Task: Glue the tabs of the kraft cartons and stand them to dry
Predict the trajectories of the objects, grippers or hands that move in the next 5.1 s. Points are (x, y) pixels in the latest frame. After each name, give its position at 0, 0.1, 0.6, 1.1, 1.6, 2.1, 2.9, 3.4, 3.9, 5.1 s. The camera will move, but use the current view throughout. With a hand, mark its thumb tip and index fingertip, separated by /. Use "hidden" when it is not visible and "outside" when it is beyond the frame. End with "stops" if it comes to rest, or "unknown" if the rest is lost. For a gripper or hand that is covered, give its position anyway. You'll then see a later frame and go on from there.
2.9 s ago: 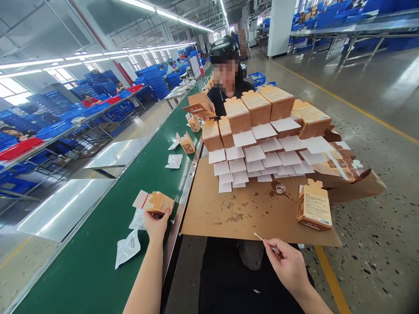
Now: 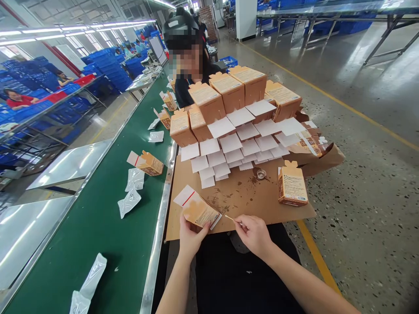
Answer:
cotton glue swab: (232, 220) (237, 223) (241, 235) (250, 228) (253, 219) (265, 208) (259, 184) (232, 223) (247, 229) (250, 223)
printed kraft carton: (200, 212) (202, 216) (206, 213) (128, 230) (154, 135) stops
printed kraft carton: (181, 127) (181, 127) (181, 127) (181, 127) (181, 127) (175, 125) (197, 203) (200, 206) (213, 215) (148, 166)
left hand: (208, 220)/(193, 209) (211, 223)/(197, 213) (214, 221)/(202, 212) (152, 225)/(130, 232) (140, 173)/(140, 175) (173, 126)/(171, 130) (208, 211)/(200, 205) (211, 215)/(199, 207) (220, 223)/(202, 218) (152, 227)/(125, 236)
right hand: (236, 220)/(235, 228) (240, 223)/(239, 231) (245, 235)/(244, 245) (253, 229)/(252, 237) (258, 221)/(257, 227) (273, 211)/(269, 215) (259, 189)/(259, 195) (237, 223)/(235, 233) (251, 230)/(250, 240) (255, 226)/(254, 233)

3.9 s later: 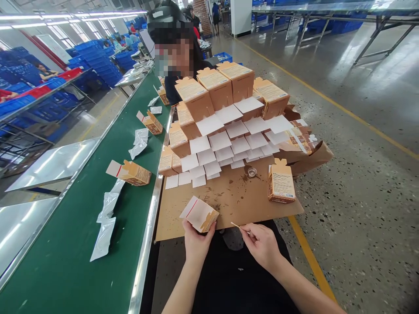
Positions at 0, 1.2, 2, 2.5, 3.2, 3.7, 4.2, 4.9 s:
cotton glue swab: (238, 227) (241, 221) (259, 215) (262, 182) (257, 171) (210, 224) (229, 219) (239, 224)
printed kraft carton: (202, 215) (130, 166) stops
printed kraft carton: (194, 98) (194, 98) (195, 100) (145, 201) (168, 212) (175, 211) (185, 218) (117, 234)
left hand: (212, 221)/(194, 217) (142, 228)/(114, 238) (196, 116)/(194, 97) (130, 219)/(132, 210) (185, 218)/(174, 210) (192, 219)/(176, 213) (200, 223)/(181, 218) (148, 227)/(123, 238)
right hand: (242, 227)/(241, 238) (246, 224)/(245, 230) (265, 218)/(260, 222) (268, 184)/(264, 190) (256, 171)/(258, 179) (212, 221)/(214, 232) (232, 218)/(230, 226) (243, 225)/(243, 233)

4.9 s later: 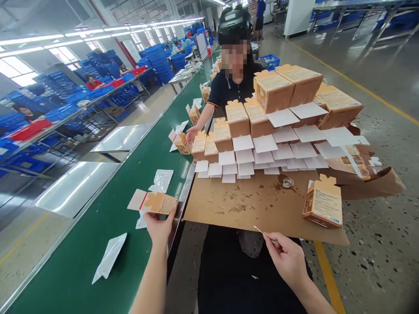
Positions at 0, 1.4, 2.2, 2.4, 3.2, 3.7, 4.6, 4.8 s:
cotton glue swab: (261, 232) (302, 219) (272, 201) (242, 228) (255, 231) (264, 229) (274, 223) (278, 215)
printed kraft carton: (159, 203) (192, 159) stops
printed kraft carton: (223, 135) (195, 165) (219, 196) (220, 199) (223, 204) (160, 197) (186, 159) (186, 159)
printed kraft carton: hidden hidden hidden hidden (195, 138) (195, 138) (195, 138) (197, 154)
left hand: (176, 206)/(157, 208) (189, 186)/(180, 168) (223, 209)/(216, 200) (225, 212)/(215, 202) (226, 215)/(209, 205) (174, 200)/(153, 201) (169, 156)/(164, 153) unknown
right hand: (266, 235)/(264, 243) (310, 223)/(302, 226) (274, 204)/(270, 210) (246, 228)/(244, 237) (258, 232)/(255, 240) (270, 232)/(266, 239) (282, 226)/(277, 232) (287, 219)/(281, 222)

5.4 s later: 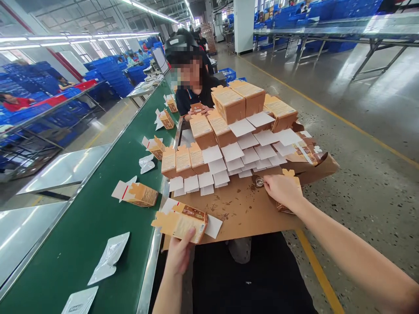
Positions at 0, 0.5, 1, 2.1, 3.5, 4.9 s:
cotton glue swab: (263, 181) (224, 234) (239, 226) (245, 225) (257, 189) (239, 234)
printed kraft carton: (183, 222) (192, 216) (204, 221) (154, 156) stops
printed kraft carton: hidden hidden (192, 147) (192, 147) (191, 212) (170, 218)
left hand: (191, 226)/(185, 215) (203, 219)/(192, 214) (215, 226)/(194, 217) (142, 237)/(104, 253) (196, 226)/(184, 212) (183, 230)/(164, 228)
right hand: (267, 181)/(266, 188) (227, 232)/(228, 243) (244, 226)/(242, 235) (252, 228)/(251, 236) (259, 193)/(259, 200) (243, 234)/(241, 244)

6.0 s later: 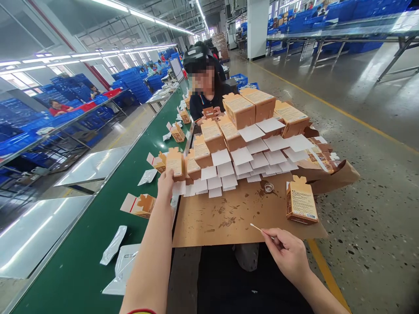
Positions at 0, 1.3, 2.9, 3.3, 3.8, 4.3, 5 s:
cotton glue swab: (257, 229) (249, 234) (262, 225) (245, 235) (238, 232) (250, 238) (262, 218)
printed kraft carton: (175, 164) (214, 223) (151, 214) stops
printed kraft carton: hidden (186, 155) (176, 156) (202, 211) (208, 213) (220, 223) (143, 215)
left hand: (172, 168)/(170, 170) (222, 232)/(206, 226) (172, 161)/(171, 160) (205, 217)/(198, 211) (218, 223)/(204, 218) (226, 234)/(209, 226) (156, 226)/(123, 237)
right hand: (265, 232)/(260, 240) (253, 235)/(253, 247) (268, 229)/(265, 236) (250, 235)/(249, 245) (243, 234)/(242, 244) (253, 238)/(255, 252) (266, 222)/(265, 228)

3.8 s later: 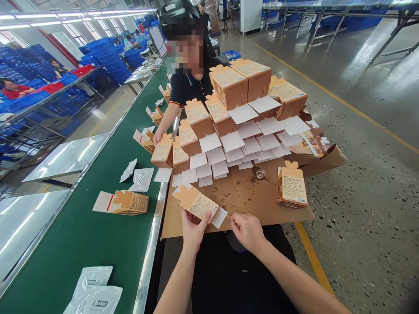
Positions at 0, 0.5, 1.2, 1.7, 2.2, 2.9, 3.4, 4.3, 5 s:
cotton glue swab: (230, 217) (241, 223) (254, 204) (262, 199) (263, 175) (265, 172) (212, 226) (222, 245) (226, 255)
printed kraft carton: (196, 203) (210, 213) (116, 213) stops
printed kraft carton: (163, 152) (163, 152) (163, 152) (166, 153) (167, 173) (170, 208) (179, 210) (190, 214) (119, 226)
printed kraft carton: (189, 137) (189, 137) (189, 137) (189, 137) (218, 171) (257, 218) stops
left hand: (210, 211)/(195, 206) (218, 220)/(201, 213) (145, 218)/(109, 231) (188, 131)/(184, 139) unknown
right hand: (235, 219)/(234, 229) (244, 222)/(246, 234) (257, 207)/(256, 213) (268, 202)/(265, 206) (267, 176)/(264, 181) (266, 174)/(266, 181) (216, 226)/(215, 235) (230, 246)/(227, 259) (233, 253)/(234, 264)

